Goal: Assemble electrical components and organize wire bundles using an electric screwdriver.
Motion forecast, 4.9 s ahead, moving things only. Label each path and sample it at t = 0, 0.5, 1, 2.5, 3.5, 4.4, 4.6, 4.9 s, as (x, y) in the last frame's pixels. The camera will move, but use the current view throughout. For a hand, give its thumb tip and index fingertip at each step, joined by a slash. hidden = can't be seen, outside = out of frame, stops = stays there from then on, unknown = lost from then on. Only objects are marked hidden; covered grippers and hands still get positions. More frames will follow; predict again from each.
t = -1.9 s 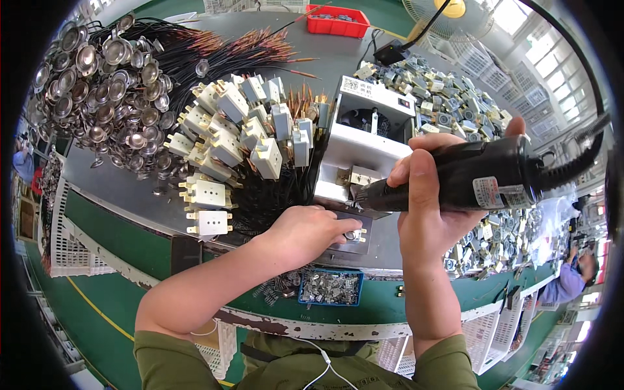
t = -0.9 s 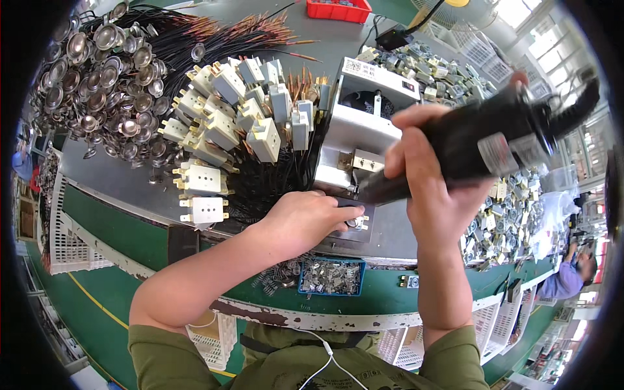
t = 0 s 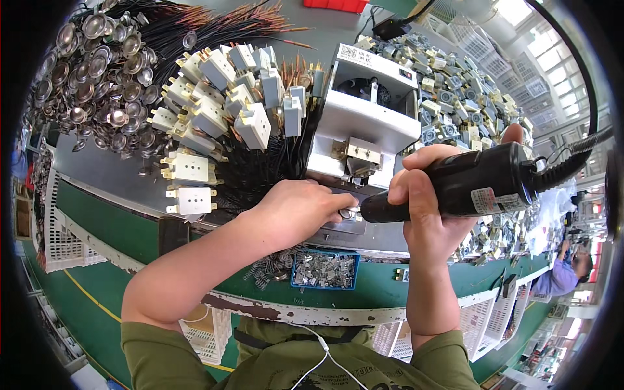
black electric screwdriver: (456, 186) (455, 188) (475, 210) (461, 154) (460, 146) (476, 189) (475, 187) (466, 184)
left hand: (332, 217)/(345, 205) (331, 217)/(346, 204) (330, 227)/(340, 214) (311, 278)/(313, 272) (322, 281)/(332, 276) (319, 226)/(330, 219) (318, 225)/(329, 217) (327, 223)/(331, 217)
right hand: (414, 173)/(509, 128) (406, 172)/(499, 127) (431, 185)/(533, 133) (430, 121)/(531, 113) (430, 118)/(533, 104) (434, 159)/(549, 124) (436, 159)/(548, 126) (408, 165)/(515, 115)

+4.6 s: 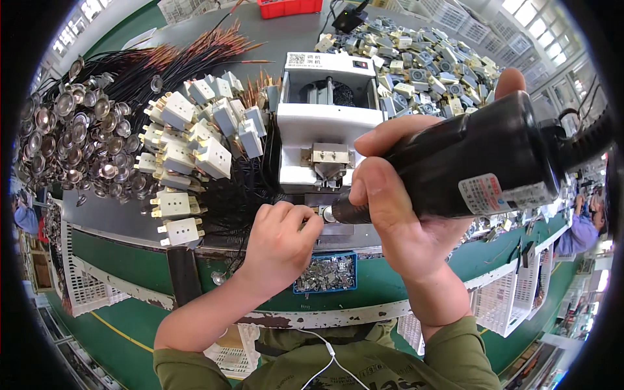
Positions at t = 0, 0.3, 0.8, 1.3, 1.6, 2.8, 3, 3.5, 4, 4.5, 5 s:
black electric screwdriver: (450, 168) (443, 165) (377, 154) (360, 150) (362, 163) (433, 97) stops
grey and white thermostat switch: (327, 214) (327, 214) hidden hidden hidden (217, 126) (223, 101) (225, 128) stops
grey and white thermostat switch: hidden hidden hidden hidden hidden hidden hidden hidden (416, 191) (343, 215) (321, 216)
small coil spring: hidden hidden hidden hidden hidden hidden hidden hidden hidden (266, 234) (244, 238)
left hand: (306, 234)/(314, 224) (316, 229)/(317, 223) (314, 230)/(314, 223) (320, 223)/(314, 208) (321, 222)/(320, 208) (232, 154)/(244, 133) (214, 120)/(217, 109) (263, 243)/(263, 241) (275, 241)/(272, 237) (268, 242)/(268, 228) (245, 247)/(250, 230)
right hand: (370, 157)/(514, 81) (346, 168)/(471, 78) (296, 180)/(372, 68) (295, 174)/(362, 62) (296, 182)/(377, 69) (478, 141)/(494, 109) (430, 153)/(423, 128) (428, 161)/(421, 138) (426, 187)/(421, 174) (353, 229)/(342, 203) (337, 228)/(318, 203)

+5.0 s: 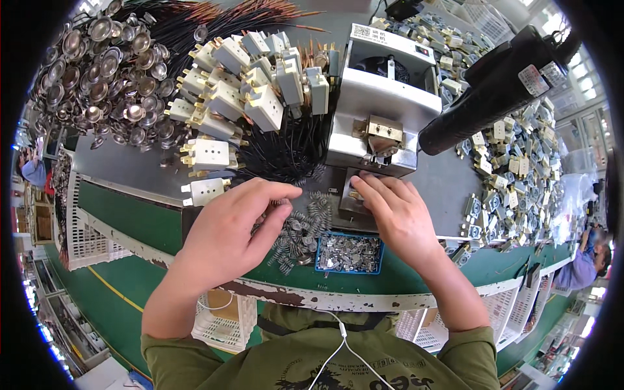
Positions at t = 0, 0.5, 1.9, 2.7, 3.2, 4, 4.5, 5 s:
grey and white thermostat switch: (359, 193) (372, 193) stops
metal disc with black capillary wire: hidden hidden (400, 244) (408, 236) (395, 224) (380, 226) (371, 234) (371, 214)
small coil spring: (281, 202) (285, 195) hidden hidden (365, 218) hidden hidden hidden
left hand: (280, 212)/(289, 194) (284, 206)/(295, 184) (364, 198)/(370, 192) (358, 236)/(370, 222) (349, 226)/(350, 216) (339, 230)/(348, 221) (356, 239)/(342, 225) (356, 231)/(373, 206)
right hand: (371, 208)/(360, 179) (320, 278)/(310, 262) (383, 251)/(386, 224) (396, 246)/(399, 225) (399, 224)/(377, 210) (383, 227)/(374, 216) (374, 240)/(366, 219) (388, 222)/(392, 182)

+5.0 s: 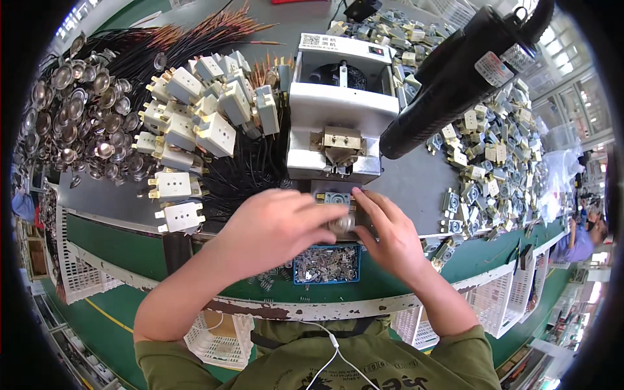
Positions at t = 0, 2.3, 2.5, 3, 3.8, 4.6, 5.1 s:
black electric screwdriver: (452, 86) (428, 98) (416, 77) (437, 112) (447, 173) (436, 169) (493, 196)
metal disc with black capillary wire: (342, 223) (340, 204) stops
left hand: (328, 243)/(342, 217) (334, 213)/(336, 196) (331, 214)/(337, 195) (332, 216)/(339, 194) (332, 215)/(334, 196) (328, 217)/(336, 196) (322, 276)/(327, 269)
right hand: (361, 229)/(359, 190) (364, 119)/outside (344, 98)/outside (379, 86)/(489, 29) (400, 154)/(482, 93) (384, 165)/(485, 88) (538, 156)/(520, 98)

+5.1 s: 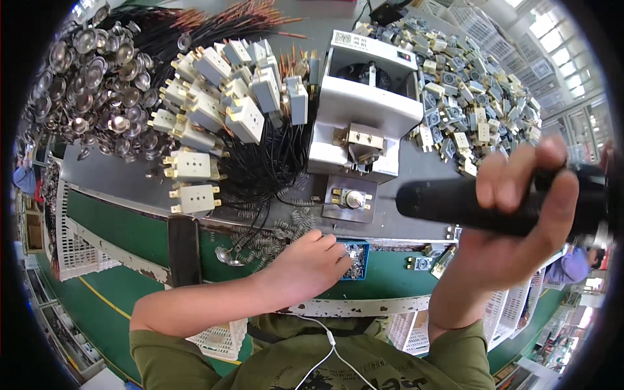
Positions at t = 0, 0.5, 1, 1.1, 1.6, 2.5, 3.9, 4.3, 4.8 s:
black electric screwdriver: (507, 203) (477, 140) (454, 82) (461, 89) (477, 176) (405, 142) (484, 106) stops
grey and white thermostat switch: (351, 199) (351, 199) (351, 199) (351, 199) (351, 199) hidden (222, 131) (204, 136) (202, 148)
left hand: (328, 272)/(334, 265) (339, 271)/(345, 264) (335, 258)/(347, 252) (330, 241)/(342, 233) (334, 210)/(334, 203) (336, 203)/(340, 188) (239, 155)/(241, 134) (195, 147)/(192, 134) (286, 220)/(294, 203)
right hand: (551, 167)/(538, 114) (459, 106)/(542, 87) (400, 72)/(432, 19) (394, 74)/(458, 26) (406, 152)/(515, 88) (330, 157)/(395, 53) (515, 169)/(554, 144) (468, 179)/(470, 162) (430, 208)/(418, 180)

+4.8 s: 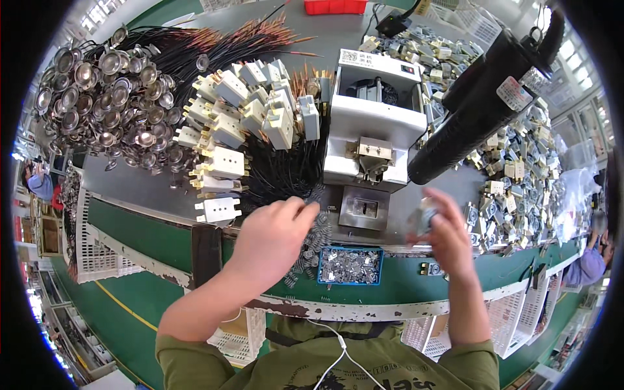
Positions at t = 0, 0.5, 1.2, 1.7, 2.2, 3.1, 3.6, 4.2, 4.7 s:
grey and white thermostat switch: (425, 218) (395, 224) (381, 221) (362, 211) (364, 205) hidden hidden (367, 207) (367, 207)
metal disc with black capillary wire: hidden hidden hidden hidden hidden hidden hidden (288, 291) (388, 270)
small coil spring: hidden hidden hidden (323, 206) (325, 202) (350, 216) (325, 207) (291, 195) hidden
left hand: (305, 227)/(312, 211) (322, 220)/(321, 214) (320, 215)/(327, 202) (326, 214)/(327, 195) (322, 209)/(324, 190) (334, 222)/(340, 208) (331, 228)/(343, 219) (294, 203)/(300, 182) (326, 204)/(331, 192)
right hand: (442, 215)/(430, 188) (388, 239)/(395, 203) (398, 234)/(385, 209) (367, 224)/(368, 200) (375, 220)/(369, 202) (357, 217)/(357, 212) (351, 191)/(353, 212) (291, 300)/(286, 284) (380, 275)/(372, 256)

